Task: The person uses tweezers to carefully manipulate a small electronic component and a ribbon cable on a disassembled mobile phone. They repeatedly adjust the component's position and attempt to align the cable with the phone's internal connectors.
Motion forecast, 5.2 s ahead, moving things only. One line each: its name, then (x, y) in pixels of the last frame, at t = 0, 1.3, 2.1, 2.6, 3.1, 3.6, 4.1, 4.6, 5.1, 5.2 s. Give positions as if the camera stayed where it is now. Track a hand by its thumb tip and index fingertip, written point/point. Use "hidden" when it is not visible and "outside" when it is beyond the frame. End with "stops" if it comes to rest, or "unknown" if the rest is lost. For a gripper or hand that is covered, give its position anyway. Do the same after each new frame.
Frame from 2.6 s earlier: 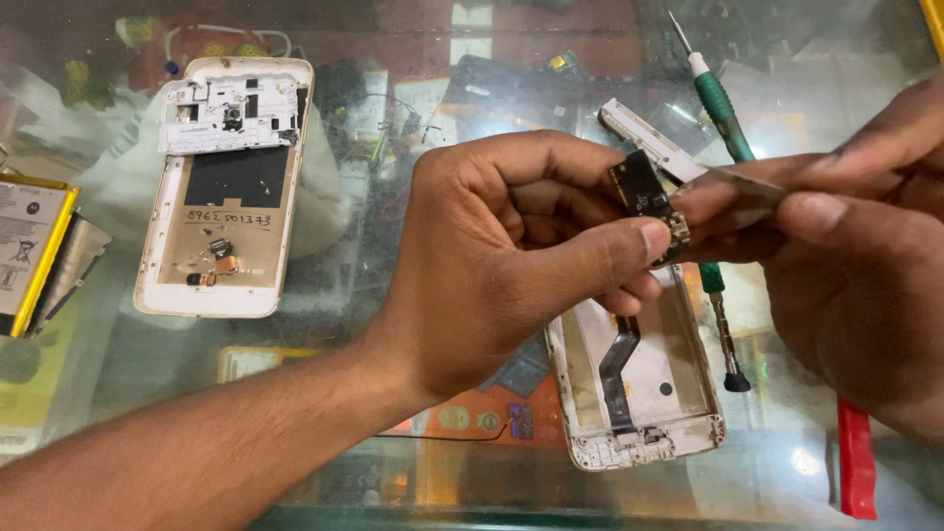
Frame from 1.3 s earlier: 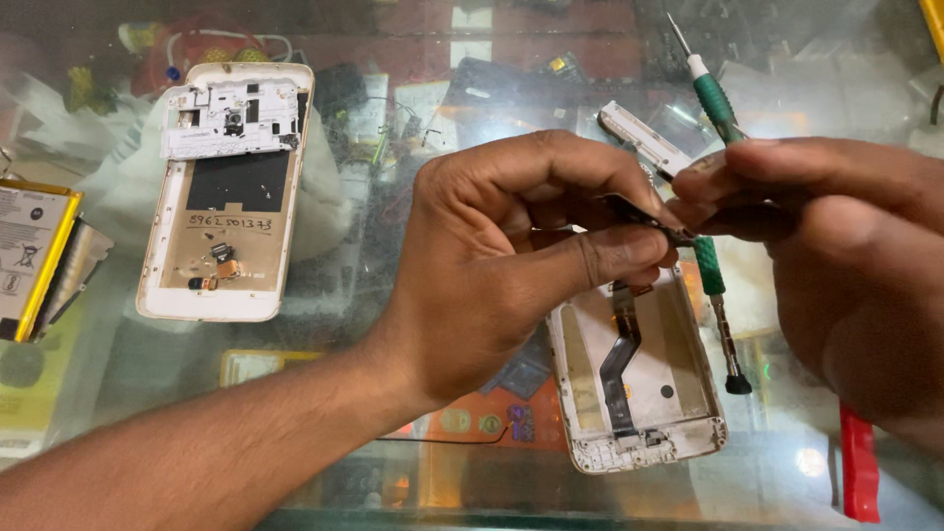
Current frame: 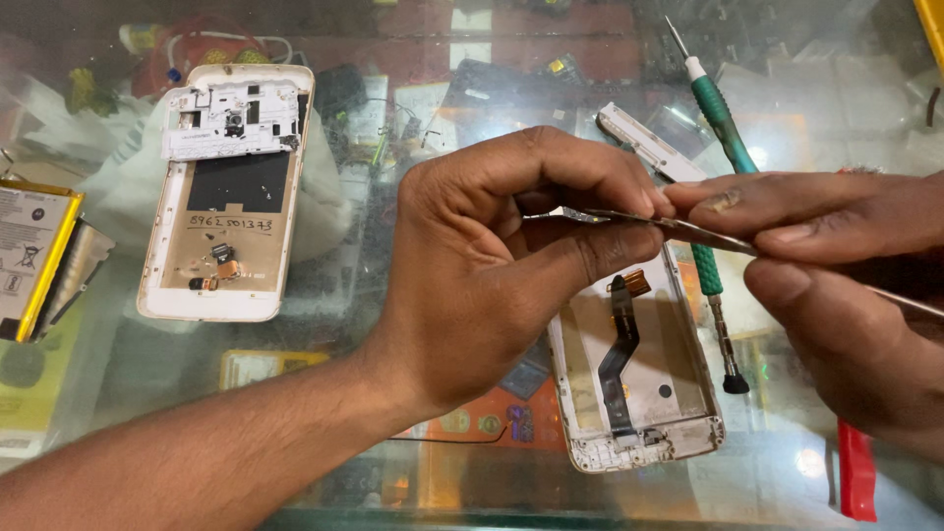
small black circuit board: (619, 217) (630, 198) (687, 185) (691, 186) (601, 464) (615, 411) (611, 401) (609, 392) (600, 380) (601, 380)
metal tweezers: (789, 261) (795, 212) outside outside outside outside outside outside outside outside
opened phone chassis with motherboard and ribbon cable: (625, 332) (625, 332) (625, 332) (625, 332) (625, 332) (614, 304) (615, 303) (613, 297) (618, 291) (619, 291)
left hand: (643, 242)/(635, 231) (623, 231)/(620, 208) (662, 233)/(670, 180) (642, 176)/(676, 177) (548, 489)/(576, 467) (582, 444)/(598, 413) (585, 415)/(594, 399) (592, 403)/(596, 386) (579, 406)/(591, 381) (576, 404)/(590, 379)
right hand: (769, 257)/(750, 225) (841, 213)/(795, 196) (727, 174)/(784, 188) (799, 298)/(851, 281) (705, 409)/(769, 519) (713, 409)/(754, 510) (714, 405)/(749, 499) (711, 403)/(744, 492) (705, 403)/(746, 497) (704, 399)/(742, 492)

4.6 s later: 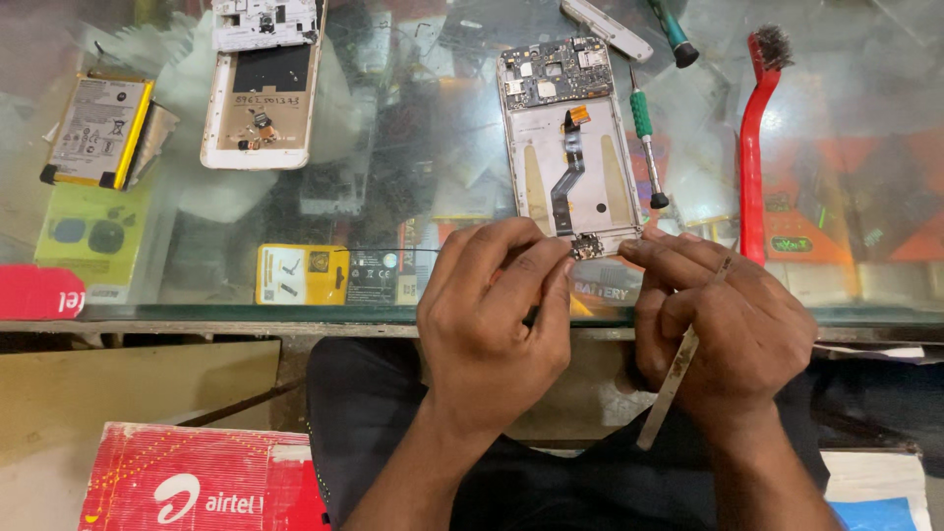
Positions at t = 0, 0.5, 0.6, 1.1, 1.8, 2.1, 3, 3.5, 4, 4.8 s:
left hand: (563, 262)/(563, 240) (554, 268)/(560, 239) (550, 266)/(560, 237) (560, 270)/(562, 239) (563, 294)/(584, 239) (559, 291)/(579, 240) (560, 287)/(580, 239) (566, 288)/(576, 240) (561, 288)/(578, 241) (534, 275)/(535, 241)
right hand: (660, 253)/(680, 311) (657, 257)/(682, 317) (656, 254)/(679, 314) (650, 260)/(678, 308) (654, 261)/(671, 306) (648, 262)/(676, 314) (646, 264)/(669, 308) (639, 273)/(674, 309) (645, 270)/(669, 310) (657, 257)/(682, 308)

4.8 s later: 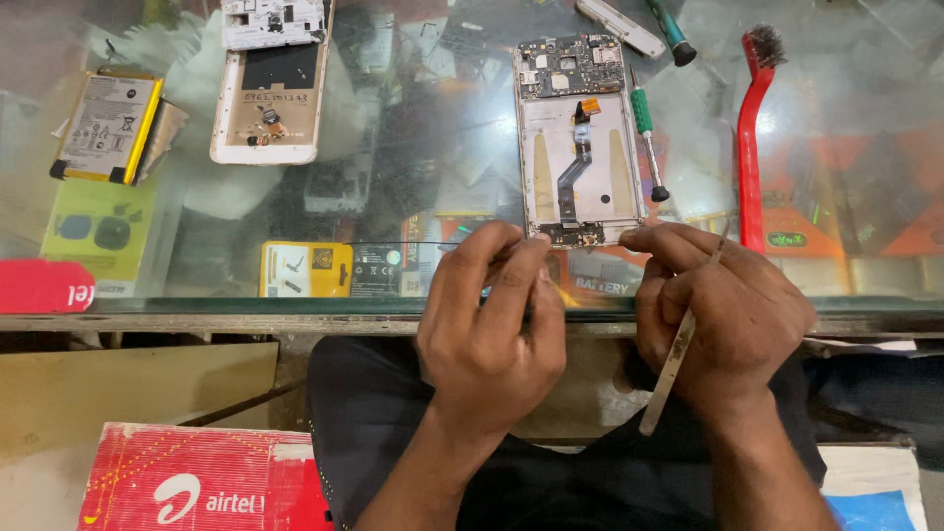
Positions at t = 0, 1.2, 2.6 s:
metal tweezers: (683, 333) (781, 409) (698, 352)
left hand: (537, 269)/(538, 235) (558, 274)/(554, 228) (575, 284)/(573, 231)
right hand: (656, 251)/(682, 300) (752, 307)/(729, 269) (636, 288)/(655, 283)

